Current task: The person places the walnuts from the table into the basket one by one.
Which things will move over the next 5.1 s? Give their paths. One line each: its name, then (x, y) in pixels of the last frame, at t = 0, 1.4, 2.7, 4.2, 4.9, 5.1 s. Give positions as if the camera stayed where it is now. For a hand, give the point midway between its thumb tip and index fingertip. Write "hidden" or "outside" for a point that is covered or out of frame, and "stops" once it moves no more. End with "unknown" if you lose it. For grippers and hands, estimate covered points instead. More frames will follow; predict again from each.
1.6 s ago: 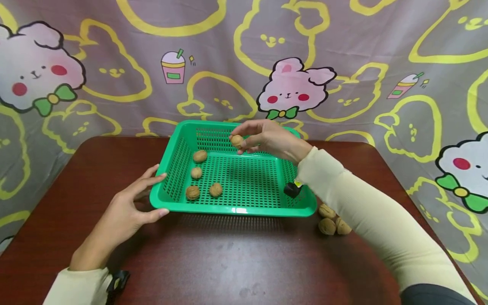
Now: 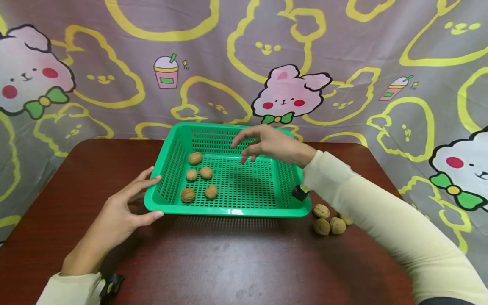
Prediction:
walnut: (346, 219) (347, 217) (343, 189) (220, 154) (213, 162) (213, 162)
right hand: (236, 152) (351, 215) (342, 187) (216, 150) (209, 160) (210, 159)

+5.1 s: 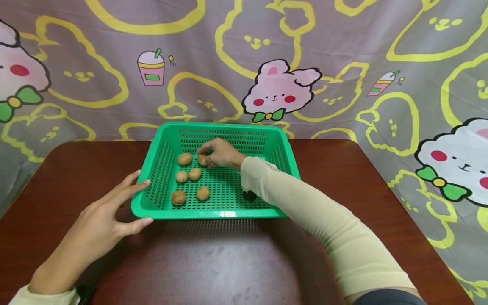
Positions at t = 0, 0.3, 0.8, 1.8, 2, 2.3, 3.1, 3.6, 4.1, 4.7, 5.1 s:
walnut: (332, 223) (332, 223) (332, 223) (332, 223) (332, 223) (333, 223) (330, 181) (271, 154) (229, 154) (221, 174) (223, 185)
right hand: (199, 157) (206, 148) (263, 147) (331, 218) (329, 220) (332, 221) (328, 180) (268, 153) (227, 153) (219, 174) (221, 186)

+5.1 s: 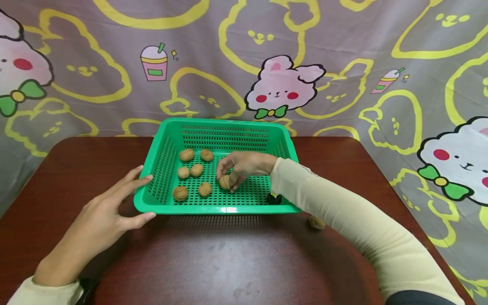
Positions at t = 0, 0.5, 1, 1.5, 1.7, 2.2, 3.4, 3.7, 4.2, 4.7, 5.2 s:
walnut: (316, 206) (316, 206) (316, 206) (316, 206) (316, 206) (317, 206) (308, 153) (265, 141) (228, 141) (224, 163) (225, 169)
right hand: (223, 183) (226, 184) (235, 168) (315, 173) (326, 191) (317, 205) (308, 151) (264, 141) (226, 139) (221, 161) (223, 168)

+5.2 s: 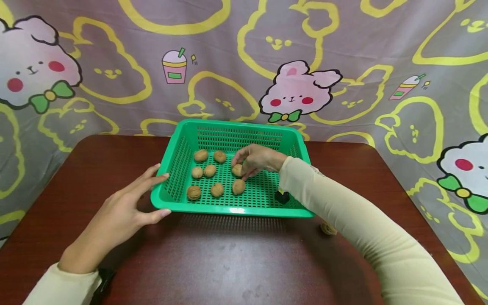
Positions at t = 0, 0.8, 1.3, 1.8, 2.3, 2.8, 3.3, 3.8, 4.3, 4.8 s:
walnut: (328, 228) (328, 228) (328, 228) (328, 228) (329, 226) (336, 209) (321, 164) (263, 139) (243, 135) (242, 149)
right hand: (235, 170) (250, 151) (318, 172) (336, 216) (329, 224) (334, 206) (318, 162) (260, 136) (242, 130) (240, 146)

